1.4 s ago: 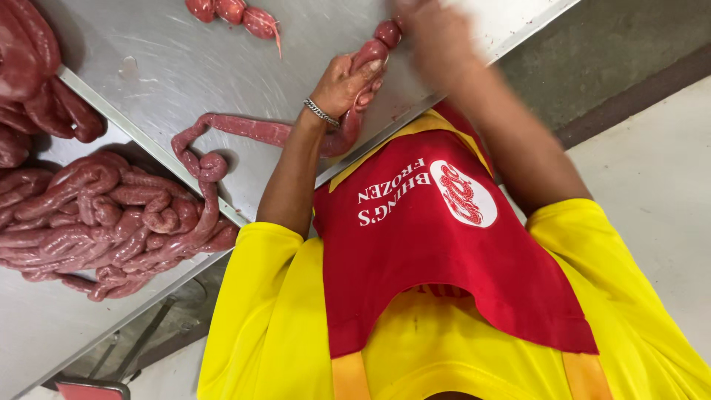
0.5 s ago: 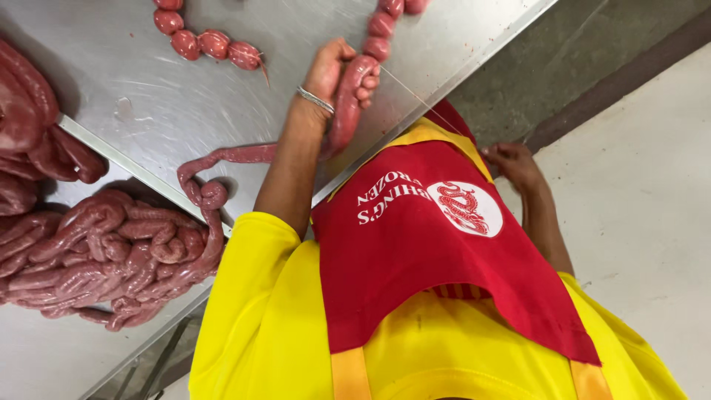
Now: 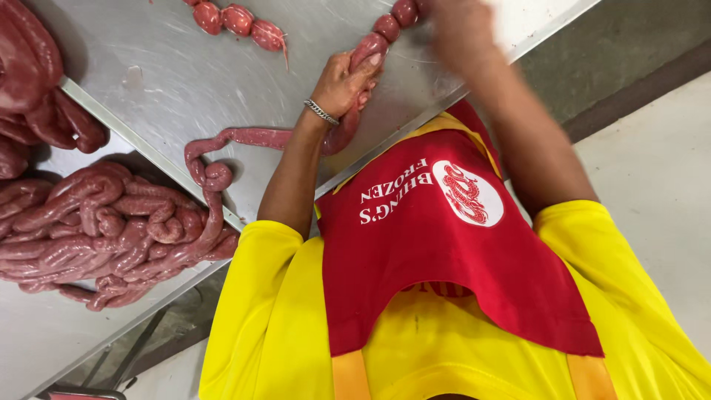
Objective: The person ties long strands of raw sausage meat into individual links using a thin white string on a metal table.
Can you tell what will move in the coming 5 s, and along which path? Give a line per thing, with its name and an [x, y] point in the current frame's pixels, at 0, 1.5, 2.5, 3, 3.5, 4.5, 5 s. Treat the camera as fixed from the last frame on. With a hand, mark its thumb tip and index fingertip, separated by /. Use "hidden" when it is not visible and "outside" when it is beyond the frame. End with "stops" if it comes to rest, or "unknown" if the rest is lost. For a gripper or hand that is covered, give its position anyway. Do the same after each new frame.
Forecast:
long raw sausage strand, partly tied into links: [349, 120] [355, 117] [357, 92] [358, 106] [366, 97] [387, 85] [373, 97]
thin white string: hidden hidden [421, 81] [432, 77] [447, 72] [526, 58] [581, 48]
left hand: [378, 57]/[376, 71] [378, 51]/[379, 65] [349, 38]/[345, 55] [363, 39]/[365, 60] [363, 46]/[363, 63] [397, 50]/[397, 82] [385, 44]/[392, 65]
right hand: [436, 22]/[426, 7] [400, 51]/[366, 17] [512, 145]/[510, 148] unknown

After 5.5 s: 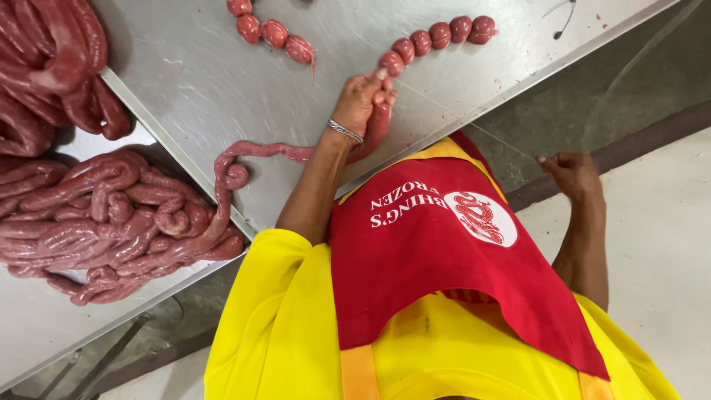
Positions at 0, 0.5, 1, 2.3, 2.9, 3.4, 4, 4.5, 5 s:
long raw sausage strand, partly tied into links: [378, 122] [394, 133] [397, 117] [390, 134] [402, 111] [403, 118] [403, 102] [378, 115] [370, 107]
thin white string: [472, 124] [482, 112] [416, 93] hidden [414, 87] [508, 138] [526, 144] [421, 99] [421, 99]
left hand: [383, 73]/[389, 91] [409, 99]/[416, 112] [403, 62]/[424, 82] [397, 91]/[406, 106] [395, 55]/[415, 68] [402, 67]/[412, 74] [407, 82]/[409, 75] [365, 157]/[352, 141] [371, 143]/[351, 132]
right hand: [540, 162]/[541, 171] [492, 72]/[516, 16] [447, 141]/[407, 131] [583, 44]/[589, 9] [449, 157]/[415, 140] [582, 140]/[577, 139] [584, 162]/[578, 168] [493, 65]/[514, 32] unknown

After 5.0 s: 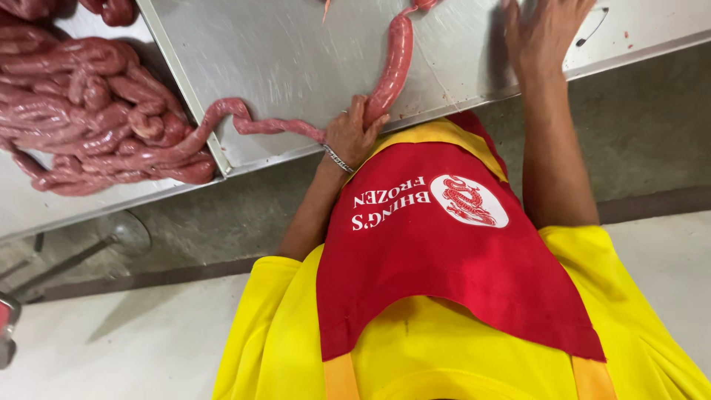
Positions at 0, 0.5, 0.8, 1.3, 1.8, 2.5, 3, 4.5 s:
long raw sausage strand, partly tied into links: [392, 76] [382, 70] [395, 65] [400, 60] [368, 61] [334, 84] [343, 102] [340, 101]
thin white string: [438, 80] [452, 81] [497, 86] [563, 94] [498, 34] [426, 45] [583, 46] hidden
left hand: [386, 116]/[367, 100] [379, 105]/[357, 90] [386, 108]/[366, 87] [385, 104]/[367, 80] [375, 91]/[339, 59] [345, 36]/[358, 55] [361, 33]/[368, 65] [363, 47]/[369, 60]

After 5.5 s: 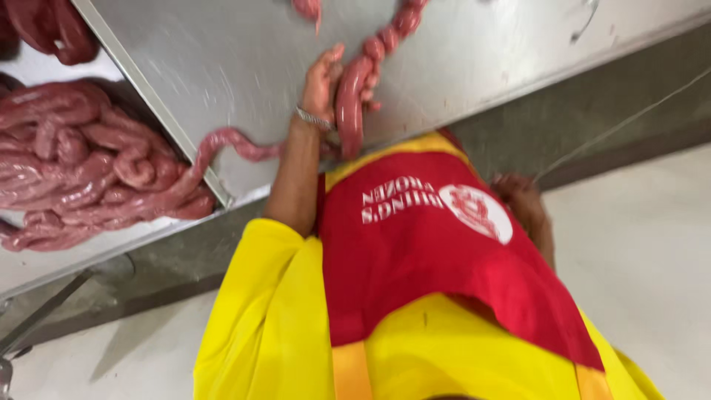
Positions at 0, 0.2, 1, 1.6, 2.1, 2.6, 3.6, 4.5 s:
long raw sausage strand, partly tied into links: [350, 106] [351, 109] [348, 113] [343, 109] [336, 134] [340, 122] [329, 130] [319, 118]
thin white string: [600, 136] [524, 110] [589, 86] [610, 100] [622, 98] [639, 95] hidden [455, 125]
left hand: [336, 48]/[371, 69] [363, 86]/[373, 78] [356, 64]/[365, 84] [339, 77]/[356, 68] [349, 73]/[357, 88] [347, 74]/[355, 93] [337, 84]/[343, 91] [313, 70]/[328, 85]
right hand: [492, 181]/[490, 181] [589, 89]/[581, 96] [619, 116]/[613, 100] [529, 147]/[525, 145] [361, 67]/[322, 45] [568, 96]/[560, 97] unknown

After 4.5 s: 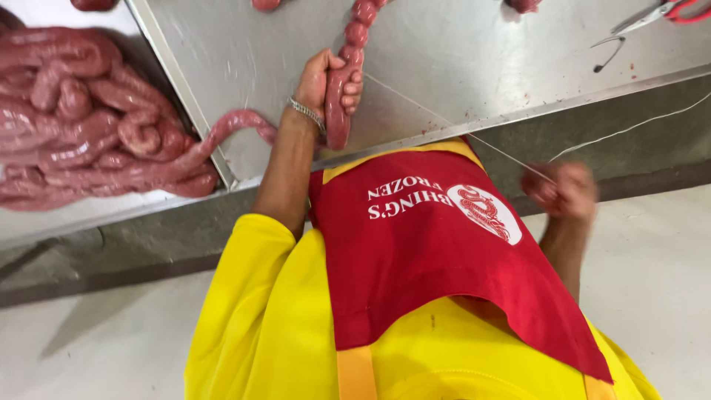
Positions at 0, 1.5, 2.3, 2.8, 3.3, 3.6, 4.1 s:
long raw sausage strand, partly tied into links: [337, 106] [351, 95] [342, 107] [349, 108] [351, 117] [352, 115] [353, 110]
thin white string: [467, 132] [611, 64] [428, 121] [412, 110] [605, 68] [400, 80] [449, 125]
left hand: [338, 55]/[351, 73] [360, 62]/[366, 80] [346, 67]/[344, 76] [347, 71]/[351, 80] [353, 76]/[357, 84] [347, 74]/[346, 85] [343, 63]/[341, 74]
right hand: [514, 177]/[507, 182] [408, 25]/[403, 7] [522, 199]/[523, 206] [549, 151]/[538, 148] [397, 4]/outside [442, 87]/[435, 78] [540, 191]/[532, 193]

